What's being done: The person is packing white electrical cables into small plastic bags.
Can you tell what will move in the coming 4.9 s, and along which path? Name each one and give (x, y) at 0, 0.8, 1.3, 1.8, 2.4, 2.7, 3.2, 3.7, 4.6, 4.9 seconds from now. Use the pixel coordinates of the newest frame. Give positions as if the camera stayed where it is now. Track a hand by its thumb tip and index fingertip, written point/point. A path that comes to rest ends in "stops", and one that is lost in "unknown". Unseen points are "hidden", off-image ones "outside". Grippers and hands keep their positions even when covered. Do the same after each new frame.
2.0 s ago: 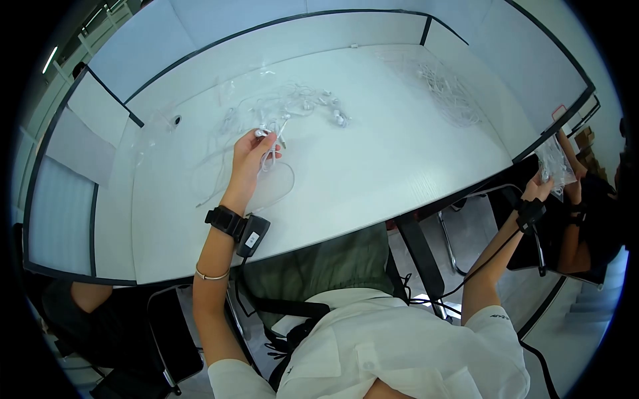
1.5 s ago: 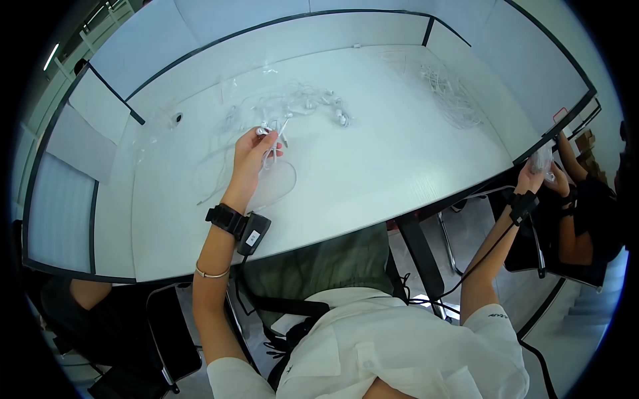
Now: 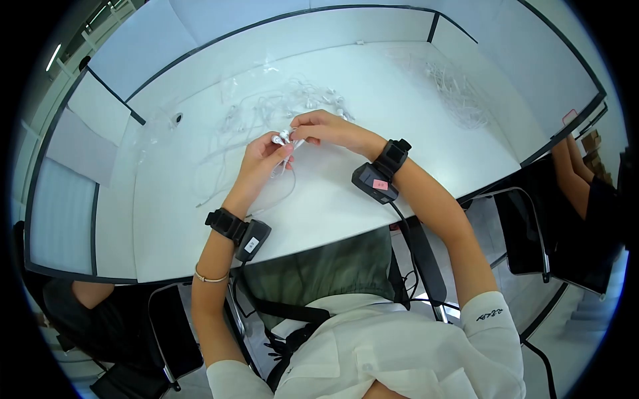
coiled white earphone cable: (284, 148) (282, 150) (281, 151) (283, 160) (277, 161) (278, 161) (279, 159) stops
left hand: (291, 145)/(292, 143) (290, 147)/(288, 146) (288, 148)/(289, 143) (289, 157)/(290, 151) (281, 162)/(282, 156) (283, 163)/(283, 157) (282, 157)/(285, 150) (286, 158)/(288, 152) (284, 148)/(289, 143) (284, 149)/(289, 145)
right hand: (294, 136)/(294, 143) (296, 132)/(293, 144) (297, 134)/(289, 140) (301, 149)/(295, 153) (298, 156)/(290, 156) (299, 158)/(293, 157) (297, 146)/(289, 149) (300, 149)/(295, 151) stops

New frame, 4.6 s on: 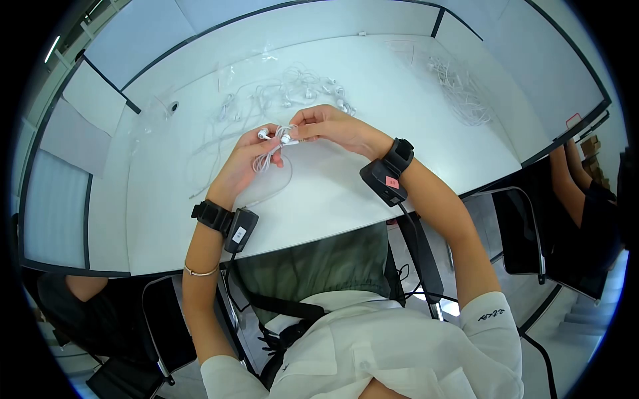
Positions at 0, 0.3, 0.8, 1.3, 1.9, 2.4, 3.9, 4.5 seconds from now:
coiled white earphone cable: (274, 147) (274, 146) (274, 145) (274, 145) (274, 138) (271, 136) (277, 131) (274, 128)
right hand: (294, 134)/(291, 136) (292, 135)/(289, 138) (288, 131)/(287, 135) (287, 131)/(293, 132) (287, 127)/(292, 129) (288, 128)/(286, 117) (289, 127)/(283, 119) (287, 127)/(282, 111)

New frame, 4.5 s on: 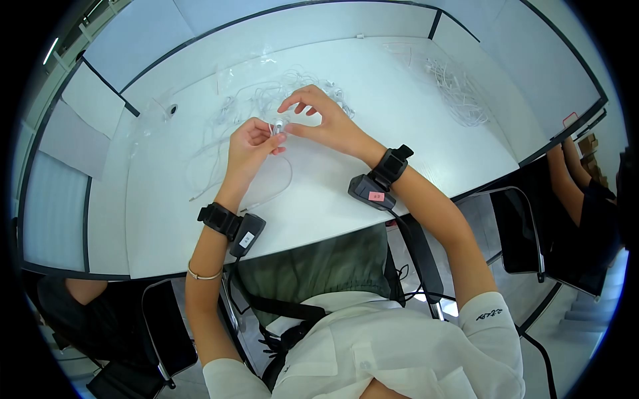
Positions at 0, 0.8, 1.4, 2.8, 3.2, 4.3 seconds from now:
right hand: (290, 130)/(285, 114) (287, 136)/(291, 123) stops

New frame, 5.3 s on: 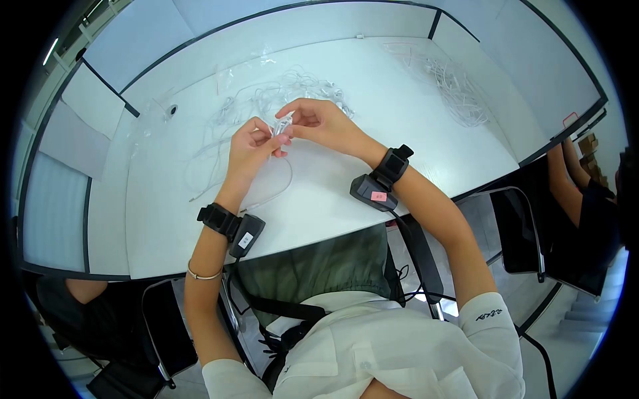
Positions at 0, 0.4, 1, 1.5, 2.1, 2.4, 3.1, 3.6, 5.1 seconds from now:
left hand: (284, 134)/(272, 136) (286, 140)/(273, 139) (274, 130)/(275, 128) (275, 132)/(274, 129) (281, 137)/(278, 132) (277, 134)/(270, 127) (280, 132)/(270, 121) (278, 132)/(270, 129) (268, 129)/(274, 120)
right hand: (291, 132)/(281, 120) (287, 133)/(287, 123) (293, 114)/(284, 109) (291, 120)/(288, 109) (293, 129)/(293, 120) (287, 138)/(281, 121) (290, 130)/(287, 116) (287, 131)/(280, 116) (298, 110)/(289, 115)

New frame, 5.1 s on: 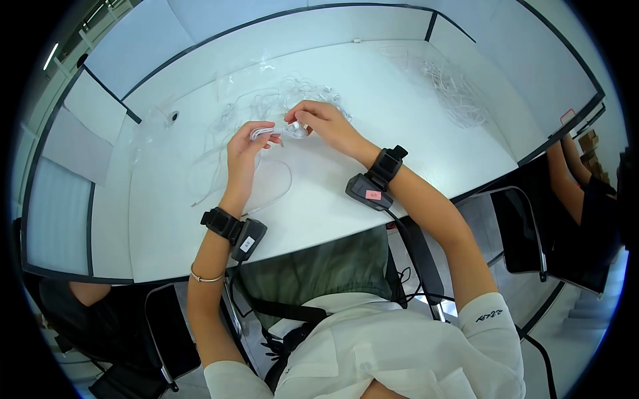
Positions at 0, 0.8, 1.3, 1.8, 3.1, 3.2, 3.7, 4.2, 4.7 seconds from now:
coiled white earphone cable: (281, 131) (286, 140) stops
bunch of bundled white earphones: (338, 104) (338, 104) (338, 104) (334, 112) (327, 102) (303, 134) (297, 131) (296, 143) (298, 138)
left hand: (267, 134)/(273, 126) (265, 137)/(268, 136) (278, 138)/(275, 141) (270, 131)/(276, 132) (282, 145)/(286, 138) (278, 140)/(284, 137) (278, 136)/(279, 129) stops
right hand: (297, 115)/(288, 121) (298, 126)/(291, 131) (342, 95)/(350, 94) (329, 111)/(335, 111) (326, 90)/(320, 94) (301, 128)/(298, 127) (297, 135)/(294, 120) (291, 157)/(284, 126) (295, 148)/(292, 131)

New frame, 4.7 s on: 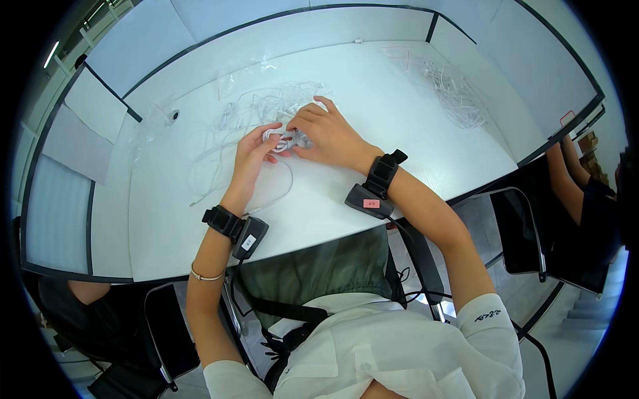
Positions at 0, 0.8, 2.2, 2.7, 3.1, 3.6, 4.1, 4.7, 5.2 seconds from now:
coiled white earphone cable: (286, 140) (370, 99) stops
bunch of bundled white earphones: (301, 138) (372, 93) stops
empty clear zip bag: (247, 80) (247, 80) (222, 76) (256, 139) (274, 163) (276, 156) (281, 155) (245, 128) (188, 120)
left hand: (276, 135)/(281, 125) (273, 135)/(281, 132) (232, 109)/(261, 106) (225, 121)/(234, 121) (278, 147)/(280, 158) (279, 151)/(268, 166) (282, 144)/(267, 115) (258, 139)/(234, 108) (205, 123)/(179, 114)
right hand: (297, 148)/(294, 130) (368, 96)/(375, 79) (250, 64)/(237, 63) (289, 127)/(285, 143) (292, 131)/(293, 135) (299, 124)/(300, 128) (302, 115)/(298, 125) (308, 103)/(291, 112) (237, 125)/(220, 118)

